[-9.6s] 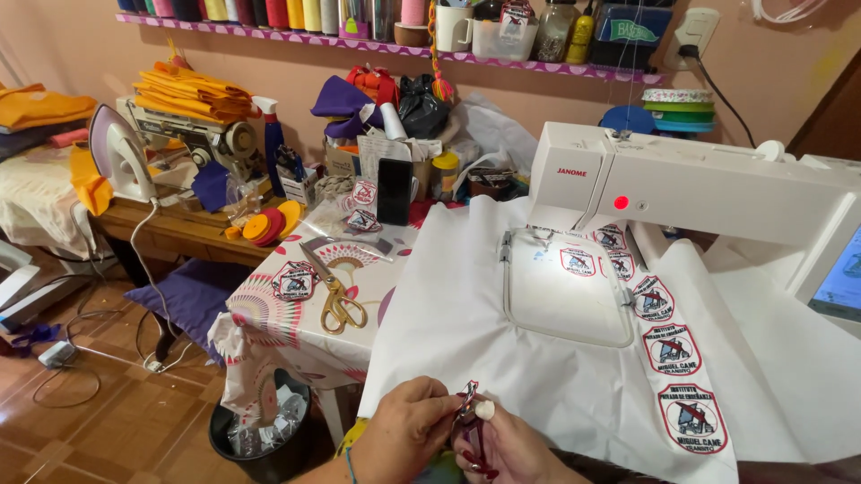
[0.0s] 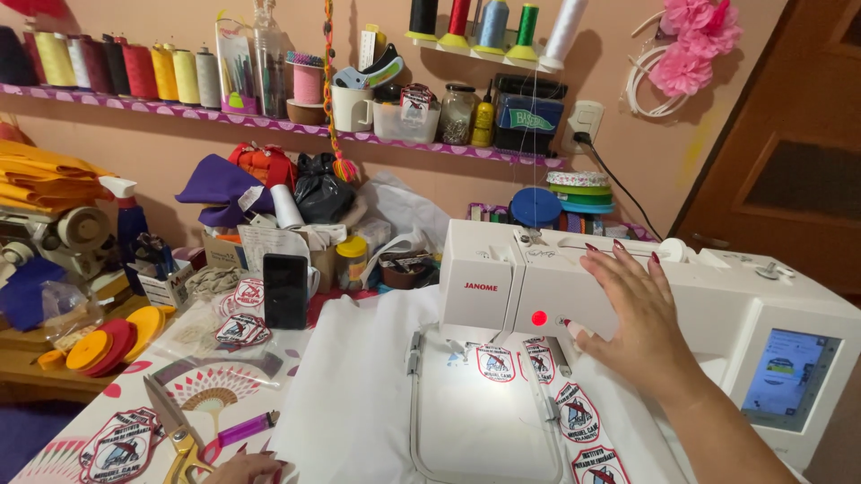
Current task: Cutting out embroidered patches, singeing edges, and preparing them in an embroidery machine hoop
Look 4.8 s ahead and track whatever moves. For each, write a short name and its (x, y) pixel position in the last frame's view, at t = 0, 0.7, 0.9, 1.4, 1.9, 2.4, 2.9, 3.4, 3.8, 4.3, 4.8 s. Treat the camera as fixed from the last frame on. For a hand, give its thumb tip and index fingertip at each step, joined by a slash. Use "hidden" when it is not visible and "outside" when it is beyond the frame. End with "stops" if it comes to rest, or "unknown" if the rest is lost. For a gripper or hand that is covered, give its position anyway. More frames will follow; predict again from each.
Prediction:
strand of embroidery thread: hidden hidden hidden hidden hidden hidden (534, 177) (532, 155) (457, 181) hidden hidden
right hand: (579, 336)/(582, 262) (582, 338)/(580, 264) (580, 340)/(578, 263) (576, 342)/(580, 263) (580, 340)/(581, 263) (597, 260)/(584, 224) (532, 190)/(530, 207) (644, 115)/(636, 130) (556, 160)/(547, 159) (572, 223)/(548, 200) (560, 238)/(543, 209)

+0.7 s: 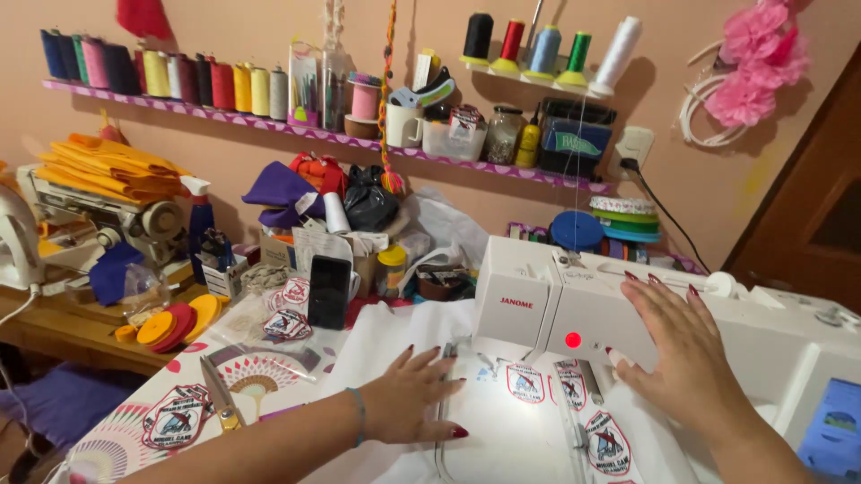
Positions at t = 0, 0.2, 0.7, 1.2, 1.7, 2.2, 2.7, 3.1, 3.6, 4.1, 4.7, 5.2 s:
strand of embroidery thread: hidden hidden hidden hidden hidden (580, 199) (579, 177) (502, 198) hidden hidden hidden hidden
left hand: (457, 432)/(462, 382) (491, 429)/(483, 382) (499, 430)/(482, 393) (516, 432)/(494, 385) (488, 377)/(458, 338) (536, 252)/(541, 242) (484, 195)/(479, 198) (411, 203)/(403, 207) (434, 237)/(436, 210) (481, 224)/(478, 192) (462, 200)/(474, 183) (473, 173)/(520, 160)
right hand: (620, 362)/(622, 287) (618, 364)/(621, 286) (613, 366)/(622, 287) (617, 364)/(623, 287) (640, 285)/(629, 248) (577, 211)/(574, 228) (698, 144)/(689, 158) (603, 183)/(593, 183) (616, 246)/(592, 223) (603, 261)/(586, 231) (600, 261)/(584, 238) (515, 219)/(508, 189)

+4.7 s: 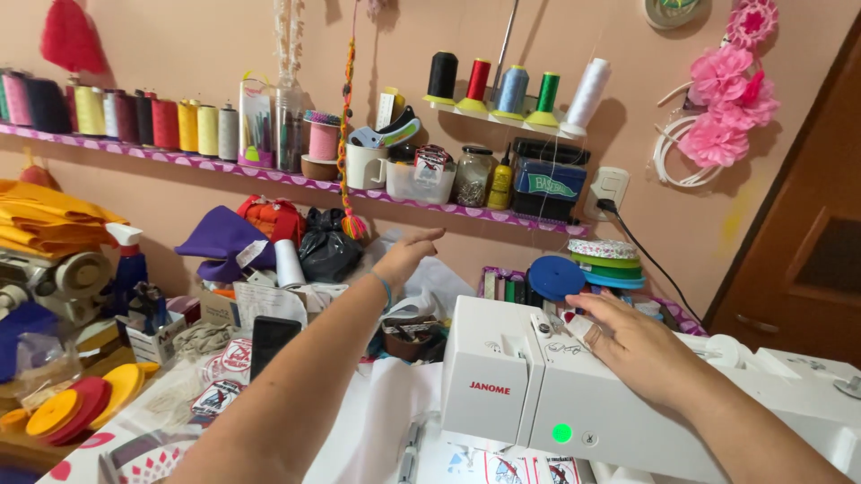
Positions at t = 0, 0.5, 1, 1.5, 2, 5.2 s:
strand of embroidery thread: hidden hidden (502, 262) (450, 262) (465, 274) (597, 273)
left hand: (431, 251)/(445, 232) (433, 242)/(490, 221) (442, 301)/(447, 301) (369, 272)/(371, 272) (374, 261)/(379, 252) unknown
right hand: (587, 328)/(567, 299) (487, 289)/(479, 251) (552, 216)/(576, 247) (565, 264)/(537, 261) (655, 328)/(637, 309) (605, 285)/(615, 305)

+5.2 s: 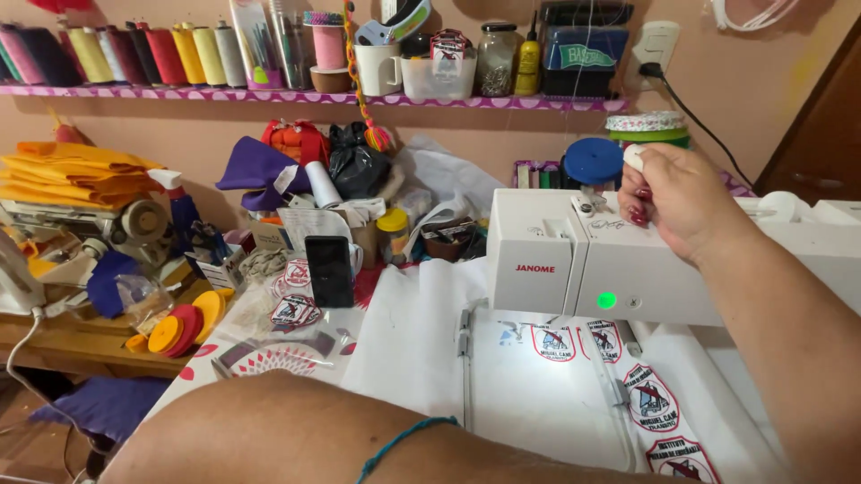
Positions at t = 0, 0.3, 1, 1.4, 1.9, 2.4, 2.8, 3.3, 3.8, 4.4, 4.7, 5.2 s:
strand of embroidery thread: (627, 151) (622, 152) (614, 165) (630, 180) (613, 148) (563, 159) (582, 163) (579, 198) (616, 195) (613, 209) (569, 209) (567, 255)
right hand: (636, 161)/(647, 181) (635, 166)/(643, 185) (619, 182)/(629, 201) (640, 169)/(656, 189) (676, 142)/(684, 150) (580, 172)/(560, 139) (620, 169)/(600, 152) (613, 206)/(596, 206) (646, 203)/(628, 201) (650, 211)/(620, 205) (652, 213)/(622, 199) (637, 209)/(621, 199)

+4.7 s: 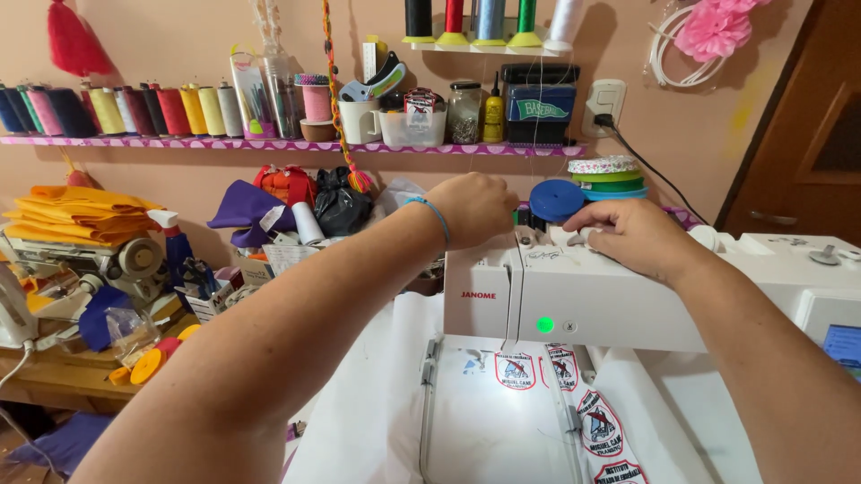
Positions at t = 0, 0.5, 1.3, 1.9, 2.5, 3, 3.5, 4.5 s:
strand of embroidery thread: (522, 235) (517, 275) (508, 324) (506, 262) (507, 368) (498, 382) (485, 362) (470, 367)
left hand: (493, 213)/(492, 223) (508, 308)/(511, 310) (453, 376)/(459, 378) (491, 226)/(483, 224) (489, 385)/(502, 386) (473, 406)/(488, 401) (455, 400)/(477, 396) (432, 387)/(455, 384)
right hand: (592, 240)/(567, 227) (580, 236)/(568, 228) (581, 234)/(570, 231) (581, 236)/(570, 229) (542, 393)/(512, 364) (546, 412)/(509, 383) (544, 376)/(492, 363) (539, 395)/(488, 360)

